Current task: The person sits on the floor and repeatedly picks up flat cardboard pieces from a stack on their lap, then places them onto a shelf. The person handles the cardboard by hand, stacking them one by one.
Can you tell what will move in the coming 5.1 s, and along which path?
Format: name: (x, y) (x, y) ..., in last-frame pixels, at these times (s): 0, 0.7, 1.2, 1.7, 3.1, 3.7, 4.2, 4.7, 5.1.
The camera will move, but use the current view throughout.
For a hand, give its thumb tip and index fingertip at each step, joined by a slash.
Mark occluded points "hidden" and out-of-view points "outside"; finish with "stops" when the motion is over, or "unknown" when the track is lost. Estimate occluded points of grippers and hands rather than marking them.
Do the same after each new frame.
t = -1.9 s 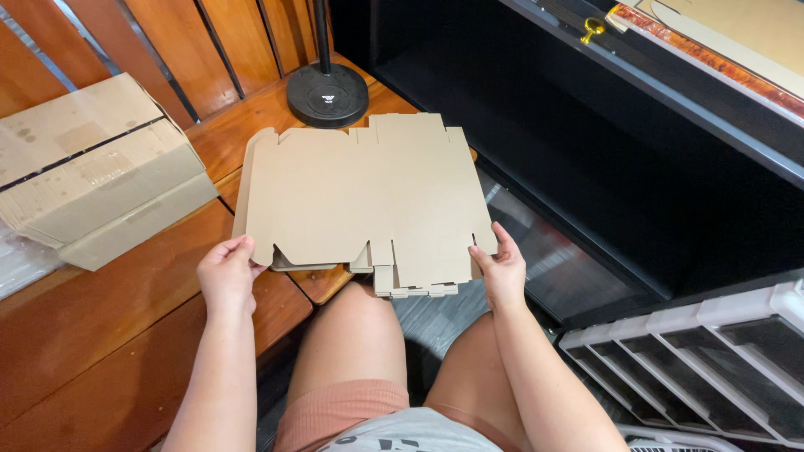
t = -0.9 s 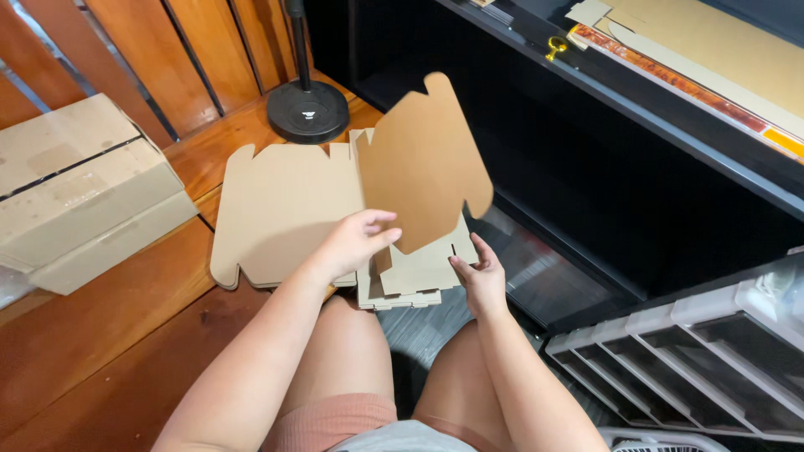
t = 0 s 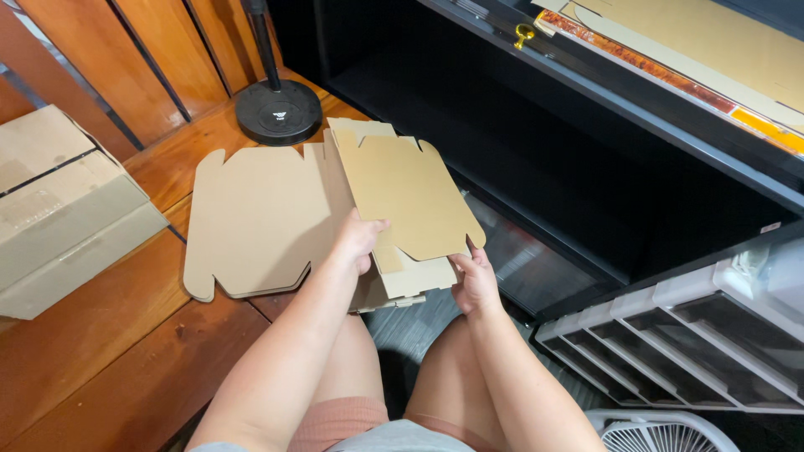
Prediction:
flat die-cut cardboard box blank: (402, 205) (377, 171) (387, 178) (387, 175) (699, 6) (684, 31) (672, 41) stops
left hand: (390, 219)/(377, 208) (404, 207)/(377, 192) (331, 196)/(311, 181) (302, 204)/(280, 179) outside (584, 10)/(569, 1) (576, 20)/(563, 13) (575, 19)/(555, 20) (567, 11)/outside
right hand: (449, 253)/(466, 230) (430, 249)/(448, 243) (456, 253)/(473, 246) (471, 256)/(490, 239) outside outside outside outside outside

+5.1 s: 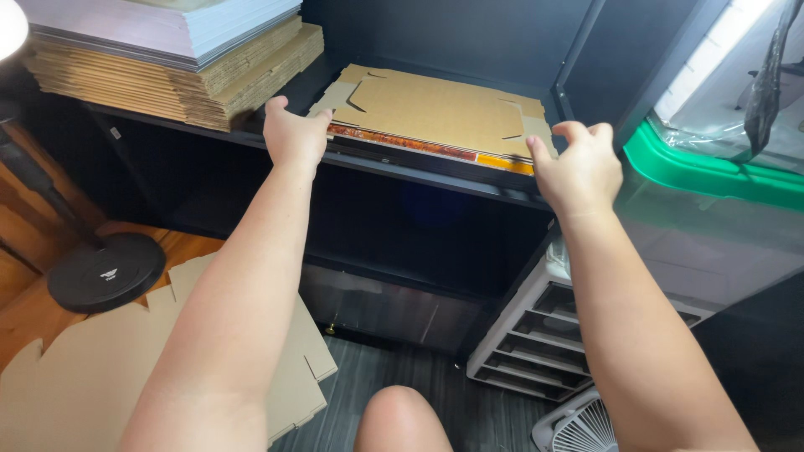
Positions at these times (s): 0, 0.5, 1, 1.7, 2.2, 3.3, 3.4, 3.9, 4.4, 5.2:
flat die-cut cardboard box blank: (170, 362) (170, 362) (170, 362) (170, 362) (170, 362) (169, 371) (171, 371) (188, 363) (211, 348) (217, 347)
left hand: (329, 115)/(283, 103) (241, 246)/(217, 222) outside outside outside outside outside outside outside outside/(67, 449)
right hand: (535, 139)/(555, 133) (424, 219)/(427, 206) (344, 320)/(349, 318) (311, 358)/(324, 345) (321, 352)/(329, 343) (315, 358)/(324, 334) (318, 355)/(325, 334) (342, 333)/(339, 321) (348, 326)/(350, 312) (365, 310)/(353, 312)

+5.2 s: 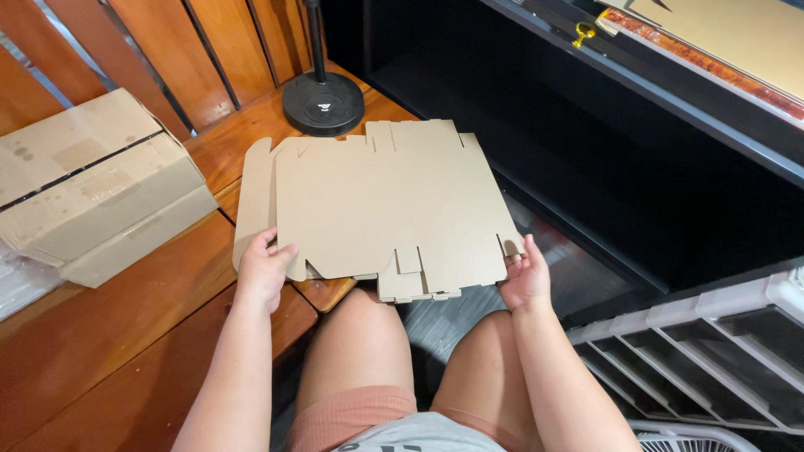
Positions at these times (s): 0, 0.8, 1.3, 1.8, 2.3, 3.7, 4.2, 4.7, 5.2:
flat die-cut cardboard box blank: (392, 207) (358, 200) (357, 206) (366, 215) (408, 169) (497, 140) (720, 56) outside outside
left hand: (292, 246)/(272, 232) (295, 245)/(281, 229) (292, 244)/(281, 230) (311, 211)/(304, 206) (366, 176)/(346, 175) (375, 206)/(362, 160) (561, 95)/(571, 39) outside outside
right hand: (528, 235)/(512, 232) (419, 215)/(417, 212) (402, 236)/(410, 224) (430, 243)/(426, 222) (507, 234)/(486, 220) (551, 242)/(595, 187) (800, 186)/outside outside outside

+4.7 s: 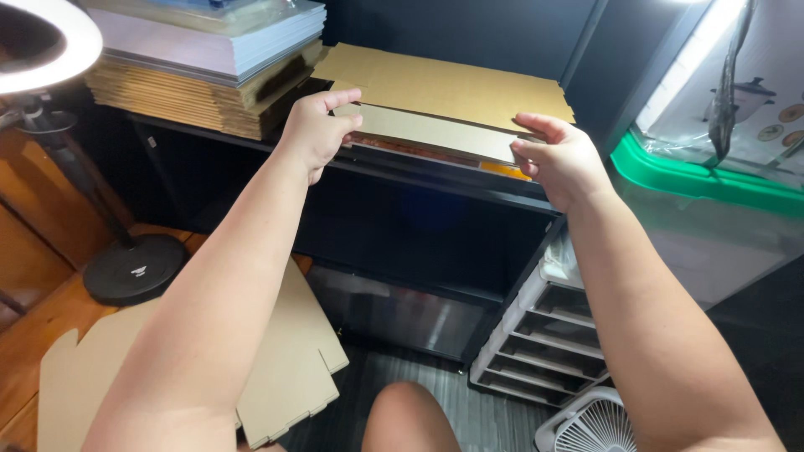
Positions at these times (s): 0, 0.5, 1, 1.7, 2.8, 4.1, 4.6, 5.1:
flat die-cut cardboard box blank: (442, 102) (445, 104) (442, 120) (442, 123) (441, 122) (435, 128) stops
left hand: (362, 119)/(359, 93) (372, 114)/(373, 93) (375, 129)/(362, 104) (373, 134)/(357, 113) (374, 132)/(366, 120) (133, 421)/(118, 408) outside outside
right hand: (510, 148)/(520, 118) (505, 138)/(513, 115) (497, 150)/(507, 131) (507, 156)/(518, 138) (512, 158)/(521, 143) (354, 303)/(354, 298) (339, 341)/(344, 336) (335, 348)/(339, 341)

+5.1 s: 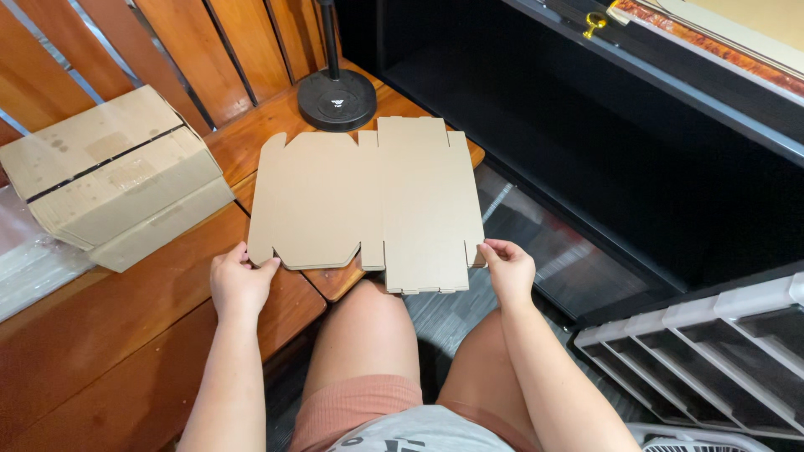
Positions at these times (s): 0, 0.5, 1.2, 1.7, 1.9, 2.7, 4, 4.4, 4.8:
flat die-cut cardboard box blank: (368, 202) (368, 202) (368, 202) (368, 202) (365, 204) (367, 201) (369, 195) (413, 193) (443, 184)
left hand: (277, 264)/(242, 247) (273, 262)/(242, 248) (271, 262)/(241, 248) (273, 263)/(242, 249) (272, 263)/(241, 248) (252, 244)/(242, 240) (230, 208)/(261, 206) (351, 188)/(382, 181) (406, 221)/(405, 209)
right hand: (481, 246)/(486, 242) (476, 248)/(483, 244) (470, 247)/(482, 242) (473, 248)/(486, 233) (475, 249)/(485, 235) (474, 247)/(490, 229) stops

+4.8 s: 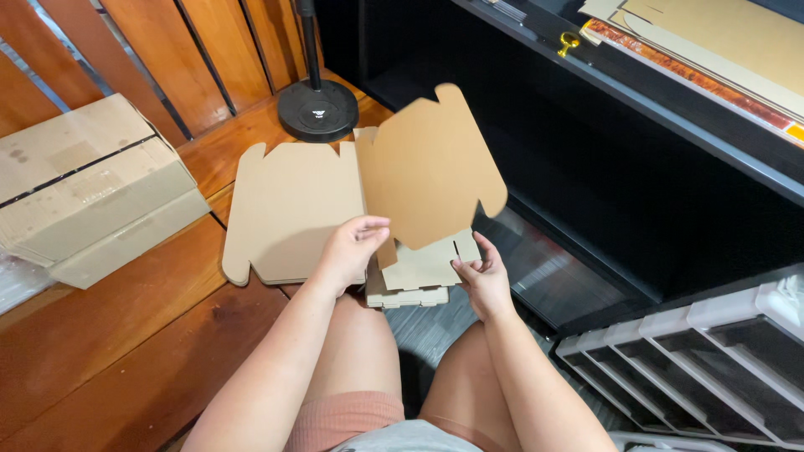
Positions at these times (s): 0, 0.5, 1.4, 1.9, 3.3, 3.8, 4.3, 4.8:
flat die-cut cardboard box blank: (425, 195) (422, 204) (418, 201) (391, 166) (482, 160) (655, 71) (759, 8) (756, 31)
left hand: (387, 232)/(386, 221) (392, 217)/(374, 216) (406, 222)/(390, 207) (421, 212)/(392, 196) (360, 181)/(356, 181) (513, 78)/(495, 82) outside outside/(609, 4)
right hand: (457, 262)/(477, 237) (458, 260)/(478, 238) (474, 252)/(484, 236) (446, 252)/(457, 246) (610, 257)/(650, 222) outside outside outside

